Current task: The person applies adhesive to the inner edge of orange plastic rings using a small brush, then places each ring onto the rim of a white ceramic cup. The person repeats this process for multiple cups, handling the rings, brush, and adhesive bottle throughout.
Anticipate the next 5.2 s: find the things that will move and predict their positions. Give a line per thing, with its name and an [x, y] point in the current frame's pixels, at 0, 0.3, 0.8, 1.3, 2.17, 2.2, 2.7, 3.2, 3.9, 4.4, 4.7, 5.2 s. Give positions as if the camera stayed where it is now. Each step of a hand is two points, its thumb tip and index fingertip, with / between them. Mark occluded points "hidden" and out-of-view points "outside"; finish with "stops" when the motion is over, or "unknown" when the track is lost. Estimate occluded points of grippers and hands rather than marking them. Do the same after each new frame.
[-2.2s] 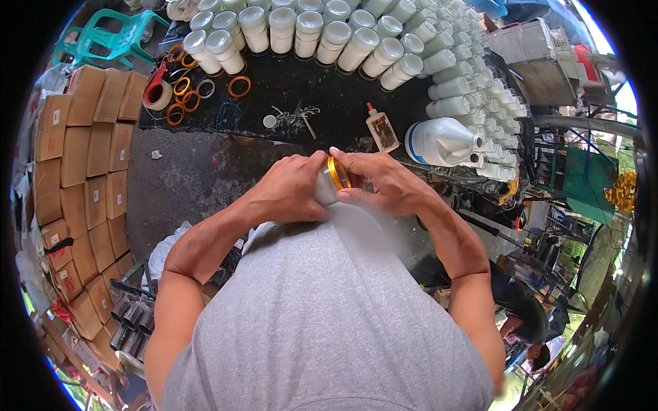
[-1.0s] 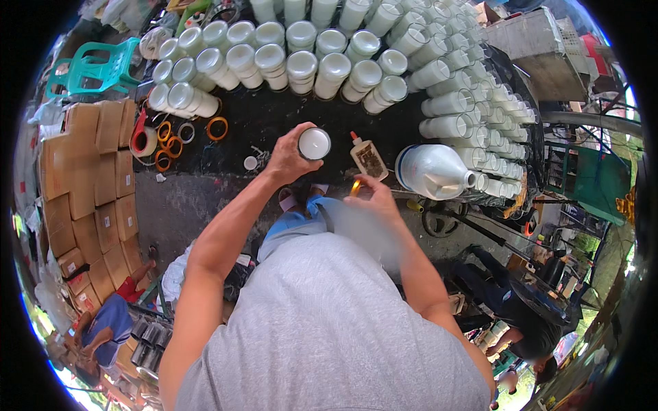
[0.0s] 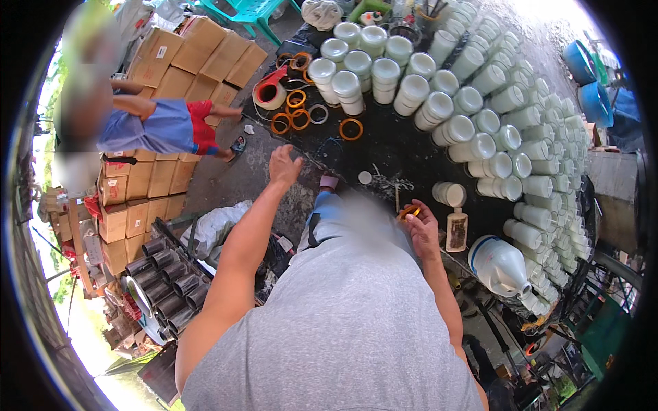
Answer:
orange plastic ring: [410, 213] [376, 192] [307, 146] [302, 161] [317, 172] [318, 172] [331, 171] [340, 171] [343, 171] [366, 151] stops
orange plastic ring: [280, 123] [280, 123] [274, 120] [315, 138] stops
thin glue applicator stick: [397, 197] [397, 197] [397, 197] [397, 197] [396, 202] [396, 200] [403, 198] [367, 197] [351, 190] [373, 207] [372, 199] [374, 192]
left hand: [299, 157]/[291, 148] [279, 136]/[279, 128] [261, 123]/[266, 121] [295, 156]/[304, 160] [314, 175]/[327, 160] [314, 177]/[328, 160] [325, 183]/[340, 160] [327, 187]/[353, 156] [331, 192]/[358, 158] [353, 170]/[366, 142] [357, 192]/[365, 171] [355, 190]/[365, 176]
right hand: [408, 215]/[412, 200] [363, 196]/[376, 183] [300, 150]/[314, 140] [286, 177]/[307, 144] [394, 208]/[399, 208] [395, 207]/[400, 207] [403, 207]/[405, 206] [369, 209]/[367, 209] [360, 214]/[360, 203] [374, 218]/[377, 215] [380, 208]/[380, 206] [377, 203]/[379, 200]

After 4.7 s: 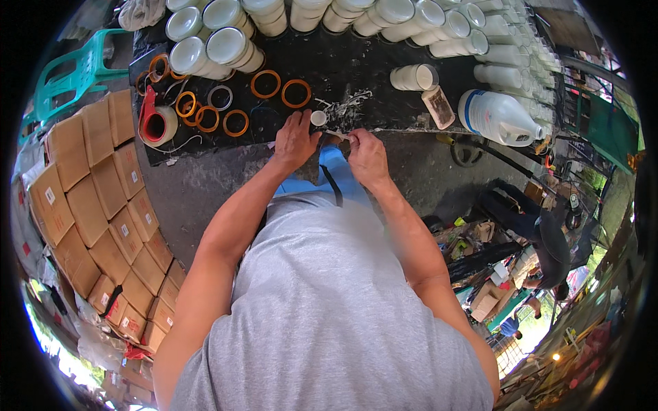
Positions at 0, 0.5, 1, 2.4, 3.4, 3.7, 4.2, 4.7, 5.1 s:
thin glue applicator stick: [339, 135] [340, 128] [339, 124] [341, 122] [360, 122] [359, 128] [358, 134] [363, 128] [358, 133]
small white glue cap: [319, 118] [318, 117] [323, 120] [330, 117] [343, 120] [347, 117] [354, 114] [333, 121] [323, 128]
left hand: [316, 135]/[308, 111] [313, 136]/[312, 115] [316, 129]/[319, 115] [324, 127]/[323, 105] [322, 130]/[340, 106] [322, 124]/[345, 103] [325, 121]/[343, 97] [322, 130]/[332, 108] [291, 132]/[277, 130]
right hand: [353, 137]/[351, 134] [350, 136]/[349, 131] [345, 134]/[344, 127] [342, 136]/[340, 129] [358, 131]/[357, 125] [357, 138]/[355, 132] [353, 145]/[345, 141] [367, 141]/[363, 139] [364, 143]/[360, 141]

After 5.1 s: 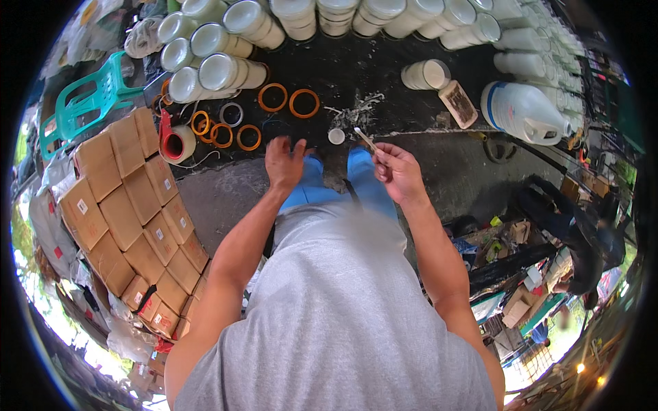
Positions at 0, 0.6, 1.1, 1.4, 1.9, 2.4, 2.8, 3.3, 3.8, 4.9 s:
orange plastic ring: [303, 103] [303, 103] [303, 103] [303, 103] [307, 108] [301, 127] [299, 140] [297, 149] [294, 156] [294, 144]
thin glue applicator stick: [367, 141] [351, 148] [378, 140] [382, 141] [368, 134] [342, 139] [335, 143] [330, 153] [327, 167] [347, 129]
left hand: [306, 141]/[294, 140] [287, 178]/[277, 173] [272, 147]/[271, 150] [286, 138]/[277, 131] [306, 127]/[298, 86] [296, 152]/[289, 103] [295, 159]/[297, 114] [296, 170]/[289, 118] [294, 179]/[288, 124] [297, 163]/[292, 120]
right hand: [378, 150]/[374, 148] [363, 154]/[359, 154] [391, 153]/[388, 149] [392, 154]/[389, 151] [383, 147]/[379, 142] [364, 149]/[362, 140] [357, 154]/[356, 143] [354, 163]/[350, 151] [352, 175]/[348, 164] [368, 140]/[366, 131]

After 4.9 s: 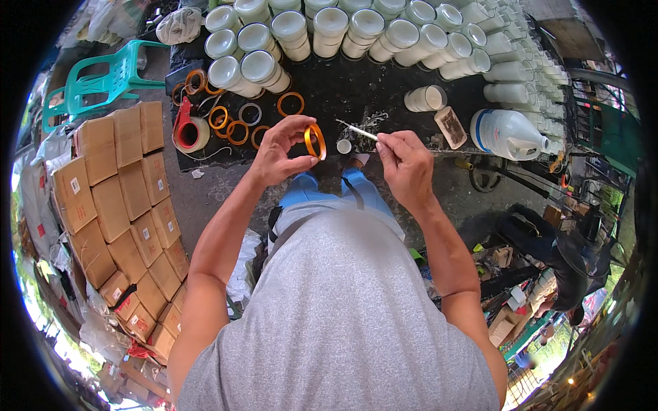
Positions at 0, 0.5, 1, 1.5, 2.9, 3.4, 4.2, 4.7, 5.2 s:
thin glue applicator stick: [364, 133] [357, 154] [356, 151] [359, 151] [373, 156] [373, 152] [373, 141] [373, 135] [362, 148]
small white glue cap: [343, 146] [343, 146] [347, 147] [351, 148] [360, 155] [359, 151] [362, 139] [366, 123] [361, 130]
left hand: [315, 159]/[315, 122] [322, 164]/[314, 139] [351, 158]/[342, 141] [347, 156]/[347, 141] [346, 166]/[353, 149] [345, 163]/[351, 145] [343, 145]/[355, 127] [351, 129]/[365, 112] [349, 138]/[358, 123]
right hand: [381, 143]/[380, 136] [363, 155]/[363, 153] [361, 154]/[362, 152] [369, 155]/[368, 153] [386, 162]/[384, 157] [385, 163]/[384, 152] [383, 156]/[383, 147] [384, 145]/[381, 140] [371, 156]/[364, 157]

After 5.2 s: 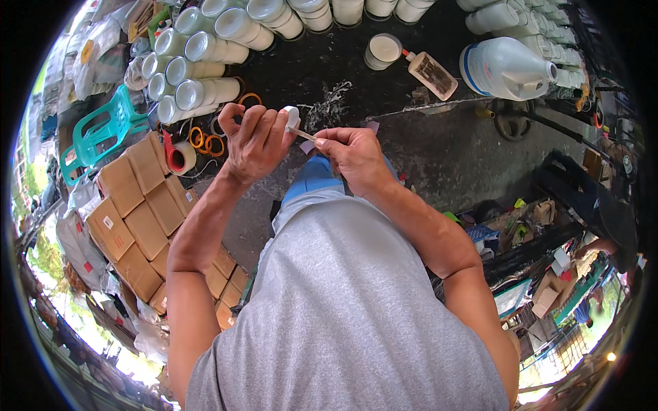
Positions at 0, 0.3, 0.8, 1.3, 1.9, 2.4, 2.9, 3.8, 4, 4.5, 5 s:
orange plastic ring: [277, 125] [277, 125] [277, 125] [277, 125] [277, 125] [277, 125] [274, 127] [210, 200] [211, 198] [208, 190] [208, 190]
thin glue applicator stick: [304, 135] [323, 133] [368, 135] [360, 136] [348, 133] [365, 113] [360, 114] [293, 139] [290, 144] [281, 149] [276, 146]
small white glue cap: [291, 118] [296, 124] [324, 120] [324, 120] [324, 120] [324, 120] [324, 120] [324, 120] [324, 120] [324, 120] hidden
left hand: [290, 128]/[284, 113] [310, 135]/[288, 118] [328, 134]/[304, 120] [279, 148]/[284, 157] [275, 171]/[275, 176] [295, 149]/[284, 156] [293, 127]/[262, 125] [235, 205]/[188, 159] [239, 204]/[191, 159] [236, 204]/[191, 149] [227, 208]/[196, 145]
right hand: [316, 140]/[311, 142] [339, 140]/[334, 139] [377, 140]/[371, 141] [361, 139]/[357, 140] [346, 139]/[341, 140] [364, 123]/[359, 121] [358, 120]/[351, 121] [281, 148]/[282, 146] [279, 155]/[278, 152] [272, 163]/[261, 154] [281, 159]/[254, 155]

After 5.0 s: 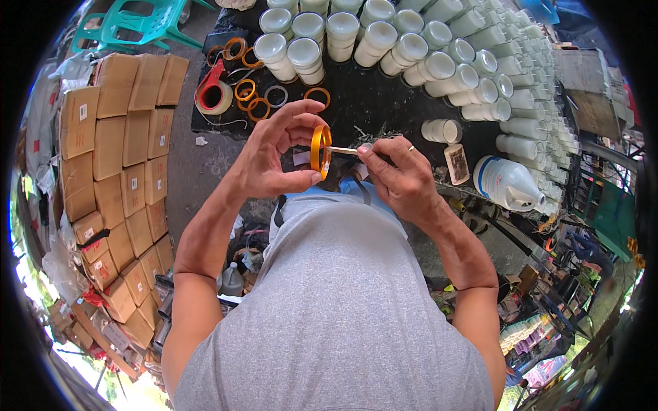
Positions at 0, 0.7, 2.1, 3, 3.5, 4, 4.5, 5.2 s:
orange plastic ring: [321, 152] [314, 147] [388, 200] [374, 190] [438, 198] [561, 201] [557, 136] [570, 118]
thin glue applicator stick: [342, 150] [340, 142] [412, 120] stops
left hand: [314, 178]/[322, 104] [302, 142]/[326, 123] [360, 166]/[385, 151] [367, 230]/[395, 157] [432, 201]/[432, 162] [428, 182]/[418, 157] [496, 171]/[492, 150] [518, 109]/[512, 85]
right hand: [372, 166]/[362, 151] [364, 164]/[359, 146] [375, 185]/[396, 142] [365, 201]/[410, 162] [420, 209]/[456, 184] [568, 219]/[567, 181] [551, 144]/[559, 128] [566, 127]/[568, 112]

